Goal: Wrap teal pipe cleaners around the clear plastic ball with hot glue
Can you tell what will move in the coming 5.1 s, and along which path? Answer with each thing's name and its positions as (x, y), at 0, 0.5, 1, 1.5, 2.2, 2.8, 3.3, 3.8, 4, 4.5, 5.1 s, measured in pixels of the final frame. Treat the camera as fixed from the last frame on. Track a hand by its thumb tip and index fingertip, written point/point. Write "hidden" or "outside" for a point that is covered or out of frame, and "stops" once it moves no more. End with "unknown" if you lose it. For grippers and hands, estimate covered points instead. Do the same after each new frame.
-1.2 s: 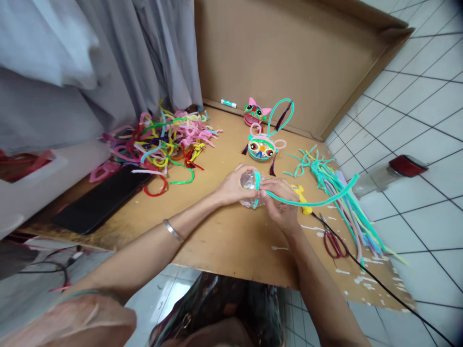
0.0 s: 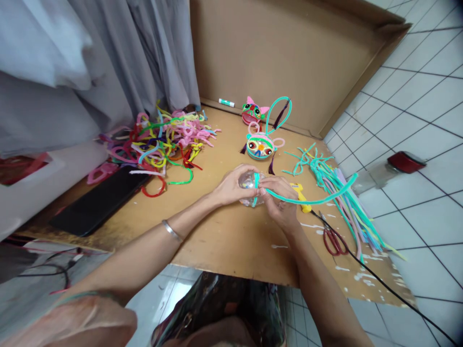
clear plastic ball: (250, 188) (251, 188) (251, 188) (252, 188) (256, 193) (258, 196) (259, 197) (256, 193) (257, 193) (251, 188) (247, 180)
pair of teal pipe cleaners: (310, 202) (309, 202) (308, 203) (309, 203) (304, 189) (311, 204) (295, 224) (312, 199) (314, 203) (297, 190) (273, 146)
yellow hot glue gun: (300, 196) (300, 196) (300, 196) (300, 196) (300, 196) (300, 196) (300, 196) (300, 196) (300, 196) (300, 196) (291, 189)
left hand: (260, 192)/(258, 173) (260, 192)/(259, 173) (261, 193)/(260, 174) (259, 206)/(260, 174) (263, 200)/(259, 177) (264, 206)/(262, 179) (264, 208)/(263, 182) (262, 202)/(259, 178) (262, 202)/(259, 178) (259, 195)/(255, 175) (253, 178)/(245, 165)
right hand: (262, 190)/(257, 191) (263, 190)/(257, 191) (263, 189)/(258, 190) (265, 189)/(258, 187) (272, 183)/(265, 173) (271, 185)/(265, 183) (269, 186)/(265, 188) (273, 184)/(267, 179) (274, 183)/(266, 178) (267, 186)/(259, 170) (284, 192)/(297, 194)

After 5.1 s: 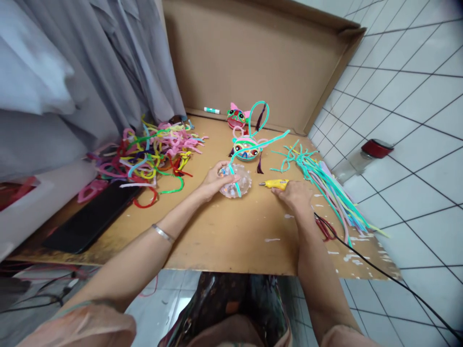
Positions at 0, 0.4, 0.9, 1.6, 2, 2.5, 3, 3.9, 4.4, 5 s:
pair of teal pipe cleaners: (255, 147) (258, 152) (261, 152) (267, 155) (271, 162) stops
yellow hot glue gun: (278, 184) (278, 180) (269, 166) (269, 159) stops
right hand: (274, 188)/(286, 189) (278, 185)/(286, 185) (270, 173)/(277, 168) (270, 167)/(280, 159) (268, 168)/(276, 163) stops

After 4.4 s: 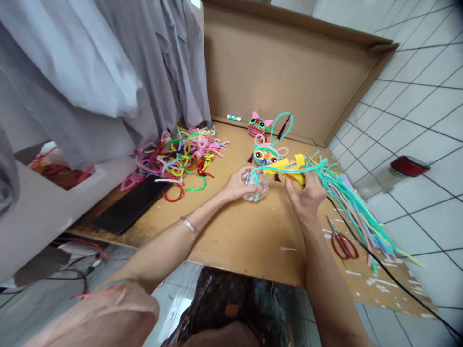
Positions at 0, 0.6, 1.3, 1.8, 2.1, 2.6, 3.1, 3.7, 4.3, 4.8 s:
pair of teal pipe cleaners: (289, 172) (290, 173) (290, 172) (291, 174) (292, 175) (293, 175) (293, 176) (293, 176) (294, 177) (296, 179)

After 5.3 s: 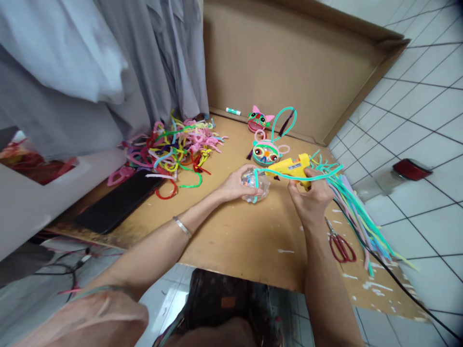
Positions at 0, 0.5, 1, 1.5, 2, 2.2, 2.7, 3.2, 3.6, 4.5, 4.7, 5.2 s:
pair of teal pipe cleaners: (298, 179) (299, 179) (299, 182) (298, 182) (298, 181) (297, 181) (287, 163) (290, 172) (295, 174) (307, 190) (305, 189) (301, 182)
yellow hot glue gun: (294, 168) (295, 169) (294, 168) (294, 168) (294, 169) (294, 169) (291, 182) (297, 190) (307, 200) stops
right hand: (295, 181)/(298, 172) (294, 181)/(300, 172) (292, 182)/(299, 171) (293, 182)/(297, 171) (292, 181)/(299, 171) (292, 181)/(299, 172) (289, 187)/(297, 188) (298, 193)/(308, 187) (270, 175)/(270, 169) (271, 181)/(265, 180) (269, 182)/(265, 182) (268, 181)/(268, 182)

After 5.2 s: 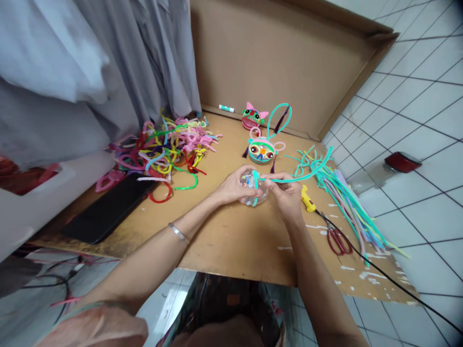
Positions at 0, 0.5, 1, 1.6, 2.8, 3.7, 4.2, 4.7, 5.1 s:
pair of teal pipe cleaners: (298, 179) (296, 180) (295, 181) (295, 188) stops
right hand: (265, 180)/(266, 181) (264, 182)/(266, 183) (263, 184)/(265, 186) (260, 187)/(263, 189) stops

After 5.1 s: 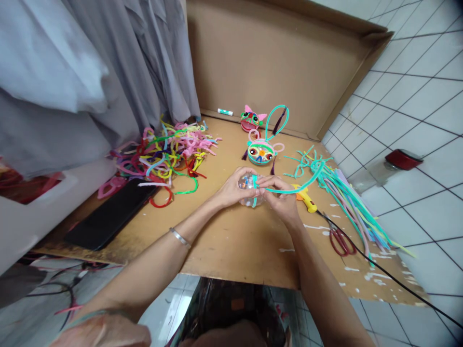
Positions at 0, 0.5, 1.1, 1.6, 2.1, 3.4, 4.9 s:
pair of teal pipe cleaners: (295, 191) (297, 190) (296, 189) (298, 189) (297, 192) (271, 147) (274, 148)
left hand: (260, 193)/(256, 176) (261, 193)/(257, 176) (260, 203)/(258, 177) (257, 214)/(259, 176) (259, 205)/(257, 175) (257, 188)/(252, 167) (255, 183)/(250, 167)
right hand: (260, 189)/(260, 191) (259, 189)/(260, 191) (260, 189)/(261, 190) (260, 188)/(261, 189) (260, 187)/(259, 185) (258, 192)/(262, 171) (249, 198)/(258, 171)

